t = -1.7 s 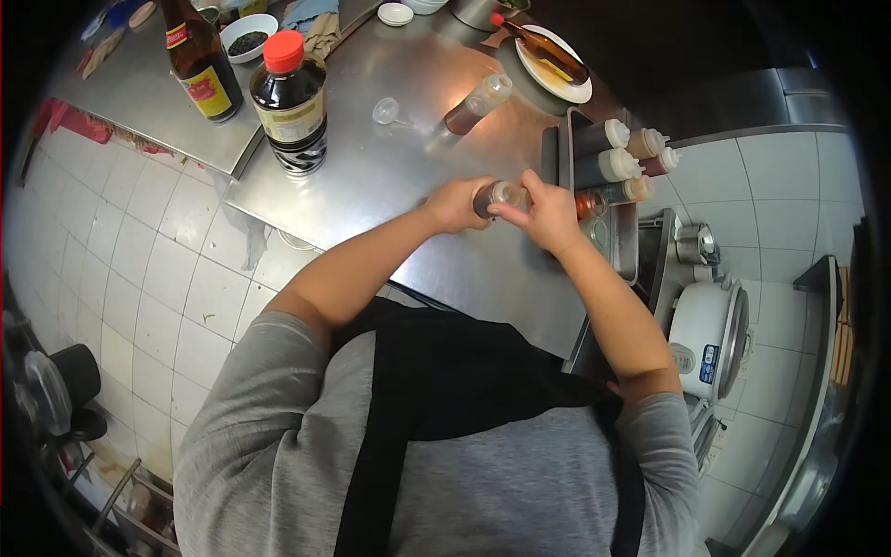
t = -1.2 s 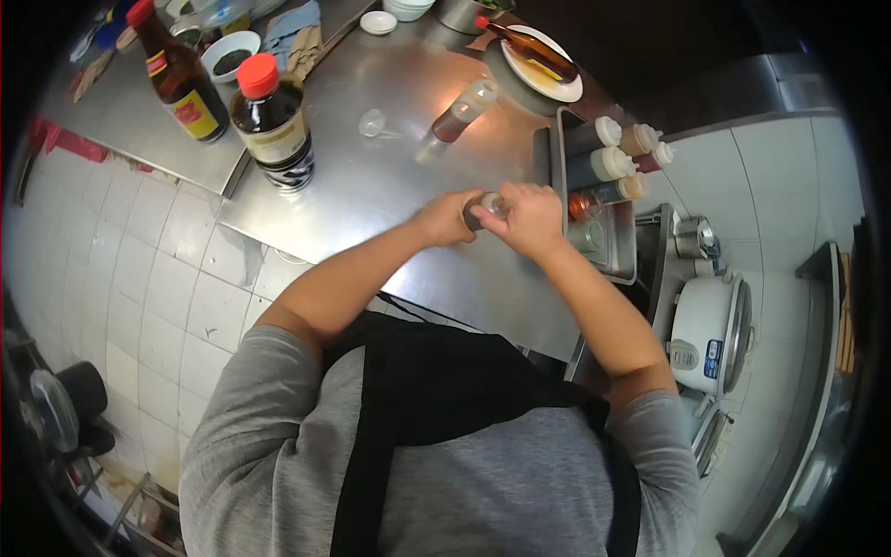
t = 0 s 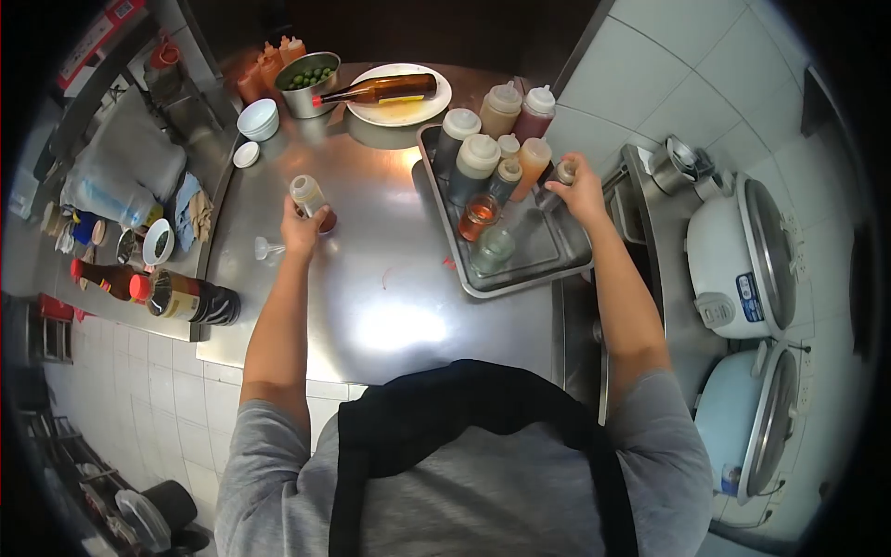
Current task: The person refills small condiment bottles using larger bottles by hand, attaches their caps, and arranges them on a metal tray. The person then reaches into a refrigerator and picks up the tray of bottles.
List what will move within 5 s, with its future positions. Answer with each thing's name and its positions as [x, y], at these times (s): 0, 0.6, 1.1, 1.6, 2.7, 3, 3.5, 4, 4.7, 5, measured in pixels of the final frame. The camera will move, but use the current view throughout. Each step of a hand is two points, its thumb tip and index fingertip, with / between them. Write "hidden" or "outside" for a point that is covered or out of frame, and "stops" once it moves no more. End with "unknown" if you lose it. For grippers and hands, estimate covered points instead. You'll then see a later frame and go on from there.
small squeeze bottle of brown sauce: [557, 187] [539, 188] stops
small clear squeeze bottle of amber oil: [312, 203] [351, 296] stops
left hand: [329, 210]/[305, 192] [376, 314]/[345, 277] [313, 532]/[294, 524] outside outside outside outside outside outside outside
right hand: [547, 185]/[565, 158] [569, 171]/[597, 134] [259, 534]/[235, 536] [331, 452]/[324, 439] outside outside outside outside outside outside

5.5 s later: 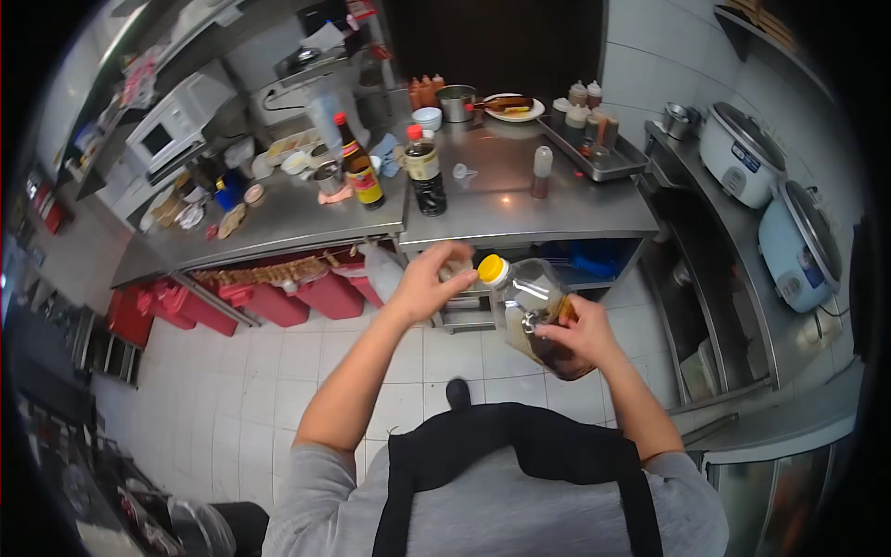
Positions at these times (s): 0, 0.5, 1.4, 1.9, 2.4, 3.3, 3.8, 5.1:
large clear plastic oil jug: [543, 317] [564, 206] [590, 161] stops
yellow jug cap: [491, 269] [519, 150] [503, 165] [497, 171] [490, 175] [486, 178] hidden [484, 181]
left hand: [473, 276]/[471, 264] [517, 156]/[523, 139] [527, 124]/[524, 132] [501, 170]/[497, 172] [493, 174]/[491, 176] [490, 177]/[489, 179] unknown
right hand: [538, 332]/[563, 321] [569, 183]/[582, 195] [581, 141]/[599, 149] [573, 136]/[594, 143] [571, 134]/[594, 138] stops

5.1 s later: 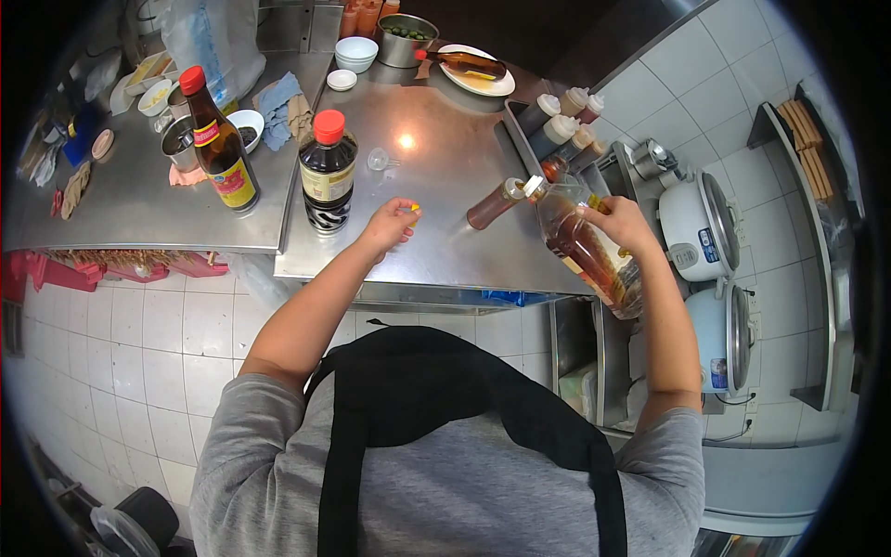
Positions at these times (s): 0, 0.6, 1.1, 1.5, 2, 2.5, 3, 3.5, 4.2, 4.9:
large clear plastic oil jug: [589, 248] [566, 262] [511, 330] [360, 513] outside outside outside outside hidden hidden
yellow jug cap: [415, 207] [497, 195] [465, 314] outside outside outside hidden outside hidden hidden
left hand: [421, 213]/[417, 208] [502, 212]/[499, 184] [472, 331]/[473, 296] outside outside outside unknown
right hand: [579, 212]/[604, 219] [584, 246]/[585, 259] [521, 331]/[528, 321] [367, 517]/[371, 496] outside outside outside outside outside [298, 502]/[305, 493]

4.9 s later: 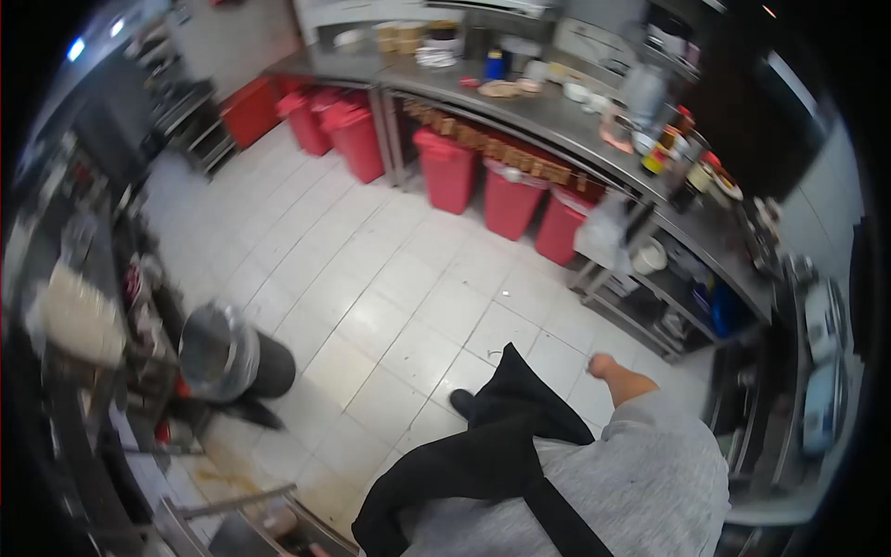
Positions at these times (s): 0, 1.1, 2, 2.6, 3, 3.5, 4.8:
clear nozzle cap: [696, 198] [696, 198] [696, 198] [696, 198] [747, 198] [750, 225] [754, 225]
crumpled beige rag: [500, 89] [500, 89] [540, 109] [608, 134] stops
left hand: [301, 544]/[276, 556] [552, 130]/[552, 100] [544, 106]/[539, 104] [644, 141]/[643, 117] [706, 195]/[708, 181] [746, 234]/[744, 213] [747, 240]/[747, 228]
right hand: [582, 371]/[590, 369] [674, 356]/[673, 358] [683, 294]/[680, 294] [705, 198]/[702, 184] [748, 202]/[750, 189] [757, 226]/[751, 219] [757, 231]/[752, 218]

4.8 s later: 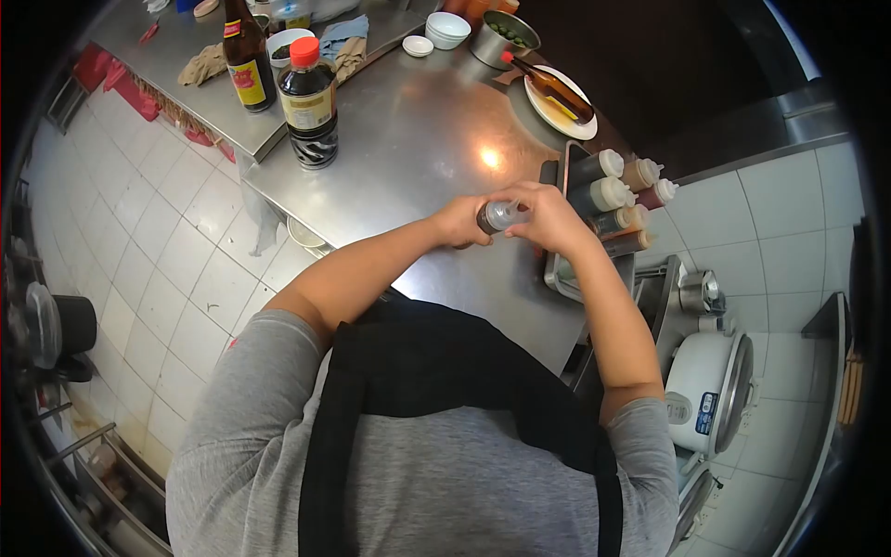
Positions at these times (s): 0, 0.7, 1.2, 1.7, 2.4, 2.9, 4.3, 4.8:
small clear squeeze bottle of amber oil: [493, 217] [495, 216] [496, 215] [493, 216] [489, 234] [489, 239] [497, 260] [627, 243]
clear nozzle cap: [505, 214] [503, 211] [503, 212] [500, 209] [500, 226] [499, 234] [514, 250] [646, 239]
left hand: [488, 241]/[505, 212] [492, 242]/[502, 217] [496, 239]/[502, 212] [493, 237]/[495, 202] [492, 262]/[507, 234] [485, 264]/[503, 239] [440, 270]/[449, 213] [351, 236]/[355, 202]
right hand: [507, 235]/[495, 198] [493, 215]/[508, 190] [478, 249]/[518, 215] [478, 213]/[481, 193] [477, 232]/[486, 217] [477, 239]/[487, 227] [486, 265]/[517, 236] [629, 236]/[653, 234]

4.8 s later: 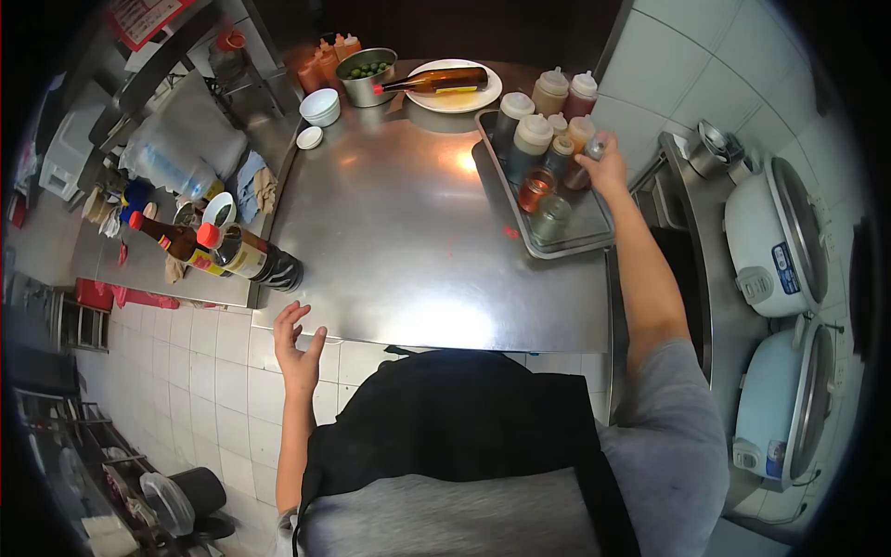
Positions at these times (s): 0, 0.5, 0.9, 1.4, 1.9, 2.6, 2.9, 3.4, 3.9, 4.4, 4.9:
steel pot of green limes: [366, 77] [366, 77] [366, 77] [366, 77] [367, 74] [399, 67] stops
white plate: [452, 86] [452, 86] [452, 86] [452, 86] [452, 86] [471, 87] stops
orange sauce squeeze bottle: hidden hidden hidden hidden [328, 59] [328, 59] [328, 59] [348, 58] [340, 61] [345, 63] [614, 128]
orange sauce squeeze bottle: hidden hidden hidden hidden [313, 65] [313, 65] [316, 67] [320, 69] [325, 72] [338, 66] [354, 39]
left hand: [321, 333]/[307, 308] [312, 328]/[295, 304] [329, 318]/[316, 292] [348, 148]/[331, 127] [344, 76]/[334, 78] [363, 63]/[354, 61] [329, 69]/[320, 51] [340, 68]/[336, 51] [322, 80]/[330, 54] [328, 69]/[335, 59] [336, 38]/[345, 22]
right hand: [576, 158]/[599, 137] [576, 206]/[588, 185] [537, 214]/[562, 177] [552, 195]/[573, 161] [441, 137]/[430, 141] [462, 103]/[454, 108] [433, 116]/[433, 117] [417, 118]/[419, 114] [349, 63]/[351, 43] [349, 91]/[351, 69] [610, 119]/[646, 97]

